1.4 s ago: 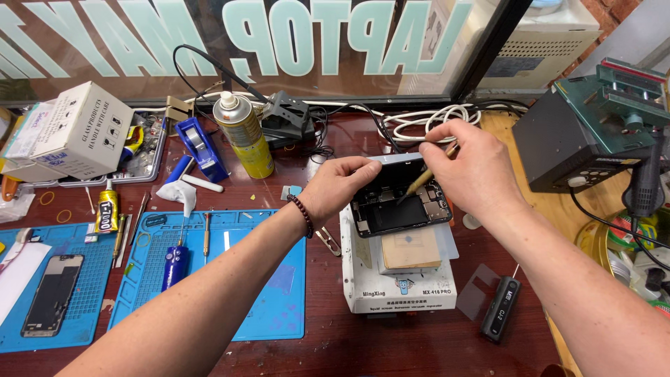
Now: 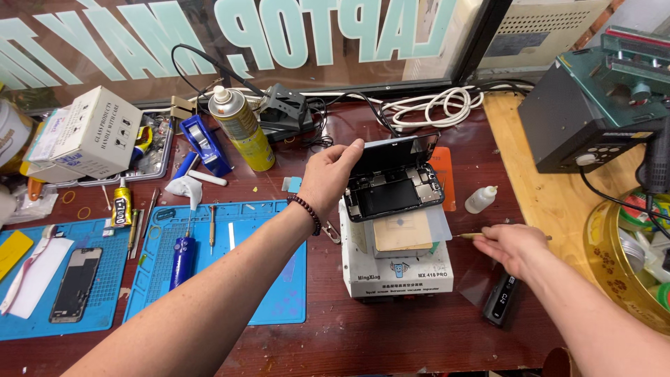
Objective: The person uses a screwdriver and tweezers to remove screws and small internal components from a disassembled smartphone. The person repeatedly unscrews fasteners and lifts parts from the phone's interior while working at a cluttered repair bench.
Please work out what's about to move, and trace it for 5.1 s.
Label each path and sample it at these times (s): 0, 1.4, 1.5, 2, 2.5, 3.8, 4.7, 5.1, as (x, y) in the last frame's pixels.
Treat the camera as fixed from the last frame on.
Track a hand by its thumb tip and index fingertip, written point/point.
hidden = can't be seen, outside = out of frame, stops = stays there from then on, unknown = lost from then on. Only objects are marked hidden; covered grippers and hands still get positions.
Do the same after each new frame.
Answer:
gold precision screwdriver: (487, 236) (534, 174) (510, 162) (430, 156) hidden hidden hidden hidden
curved perforated metal tweezers: (148, 218) (148, 218) (148, 218) (148, 218) (148, 218) (173, 203) (144, 176) (274, 144)
left hand: (360, 143)/(364, 161) (358, 147)/(361, 165) (358, 146)/(362, 165) (370, 202)/(364, 180) (375, 214)/(365, 177) (177, 215)/(161, 218) (164, 184)/(155, 186) (288, 142)/(292, 146)
right hand: (488, 229)/(490, 229) (531, 161)/(556, 142) (508, 149)/(530, 129) (437, 169)/(440, 165) (440, 136)/(441, 132) (301, 188)/(299, 187) (313, 185)/(310, 185) (297, 161)/(291, 137)

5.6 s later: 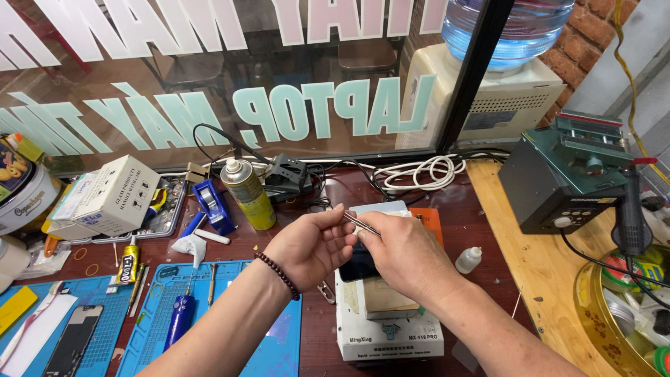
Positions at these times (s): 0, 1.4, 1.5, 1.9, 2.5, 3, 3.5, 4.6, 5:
black smartphone with loose screen: (361, 262) (386, 248) (388, 248) (382, 250) (375, 243) stops
curved perforated metal tweezers: (359, 223) (434, 231) (434, 228) (440, 233) (379, 258) (379, 256) (379, 254) (380, 255) (371, 251)
left hand: (338, 207)/(343, 217) (358, 277)/(365, 241) (358, 277)/(366, 243) (363, 234)/(365, 230) (357, 204)/(370, 221) stops
right hand: (362, 232)/(361, 231) (434, 231)/(430, 239) (437, 231)/(433, 238) (452, 239)/(449, 231) (391, 260)/(390, 244) (394, 259)/(393, 244) (392, 259)/(393, 247) (392, 256)/(392, 243) (391, 254)/(388, 243)

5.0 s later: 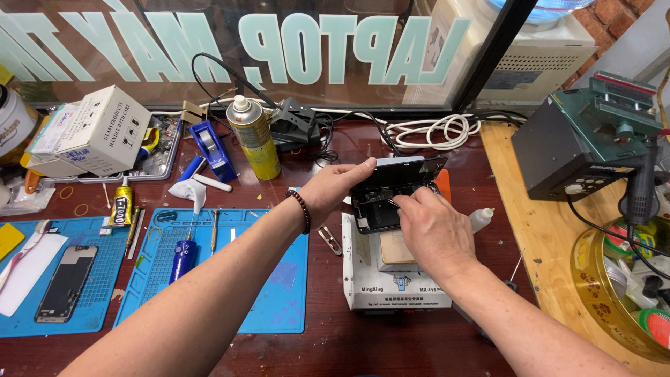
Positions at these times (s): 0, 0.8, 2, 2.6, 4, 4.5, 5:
black smartphone with loose screen: (390, 198) (390, 196) (401, 206) (387, 212) (387, 212) (402, 207) (403, 205)
curved perforated metal tweezers: (397, 204) (389, 202) (431, 174) (357, 172) (465, 170) (461, 208) (457, 212)
left hand: (372, 161)/(381, 181) (374, 161)/(381, 182) (380, 236)/(377, 193) (356, 160)/(359, 182) (349, 178)/(348, 176) (383, 229)/(373, 187) (377, 233)/(378, 192)
right hand: (400, 212)/(397, 201) (396, 212)/(393, 203) (430, 182)/(426, 172) (387, 189)/(377, 175) (450, 191)/(449, 180) (437, 230)/(444, 194) (434, 223)/(440, 195)

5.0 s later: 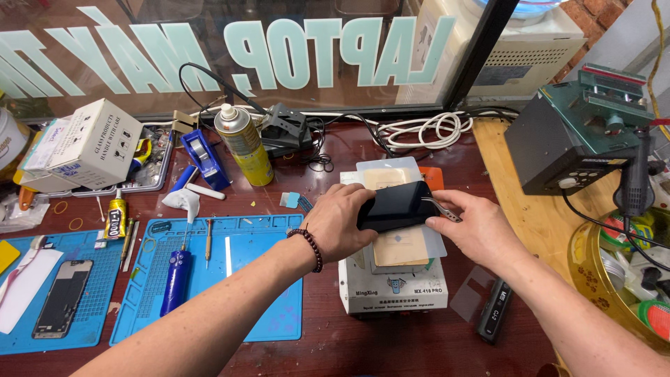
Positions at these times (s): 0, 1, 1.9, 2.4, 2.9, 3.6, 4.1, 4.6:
gold precision screwdriver: hidden hidden hidden hidden (450, 161) (445, 175) (447, 171) (444, 165)
curved perforated metal tweezers: (446, 212) (465, 180) (449, 248) stops
left hand: (372, 234)/(372, 193) (363, 169)/(369, 183) (354, 172)/(360, 183) (361, 174)/(363, 184) (355, 172)/(359, 183) (363, 163)/(368, 178) (356, 159)/(365, 177) (357, 158)/(367, 177)
right hand: (429, 222)/(435, 194) (459, 190)/(458, 189) (438, 239)/(448, 232) (430, 197)/(426, 192) (442, 162)/(440, 165) (438, 178)/(454, 144) (440, 173)/(459, 149) (439, 166)/(454, 142)

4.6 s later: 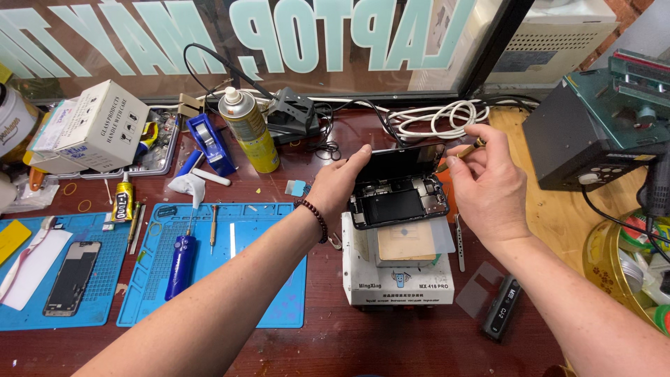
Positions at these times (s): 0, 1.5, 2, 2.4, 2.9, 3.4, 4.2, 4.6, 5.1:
gold precision screwdriver: (457, 156) (442, 155) (456, 149) (455, 166) (447, 167) stops
right hand: (452, 157)/(469, 132) (438, 157)/(442, 126) (449, 148)/(461, 113) (451, 169)/(461, 136) (438, 176)/(445, 142) (441, 170)/(448, 151) (438, 170)/(441, 159) (440, 172)/(442, 156) (443, 171)/(440, 153)

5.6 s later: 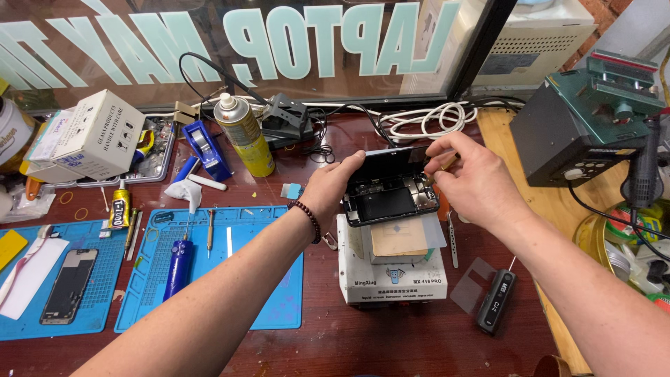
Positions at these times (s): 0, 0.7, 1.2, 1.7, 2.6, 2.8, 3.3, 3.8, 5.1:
black smartphone with loose screen: (390, 192) (391, 200) (392, 200) (391, 206) (396, 209) (396, 209) (393, 203) stops
gold precision screwdriver: (441, 169) (468, 171) (426, 171) (397, 174) (451, 172) (456, 172) (482, 165) (448, 154) (446, 179)
left hand: (360, 153)/(365, 170) (368, 183)/(366, 177) (375, 219)/(360, 185) (363, 190)/(356, 190) (360, 192)/(361, 187) (359, 192)/(362, 185) (364, 190)/(354, 174) (394, 215)/(387, 166) (381, 232)/(375, 188)
right hand: (439, 172)/(432, 154) (478, 161)/(478, 146) (435, 161)/(440, 150) (401, 163)/(405, 150) (456, 163)/(464, 151) (462, 161)/(470, 147) (485, 151)/(501, 134) (453, 129)/(460, 114) (442, 189)/(433, 156)

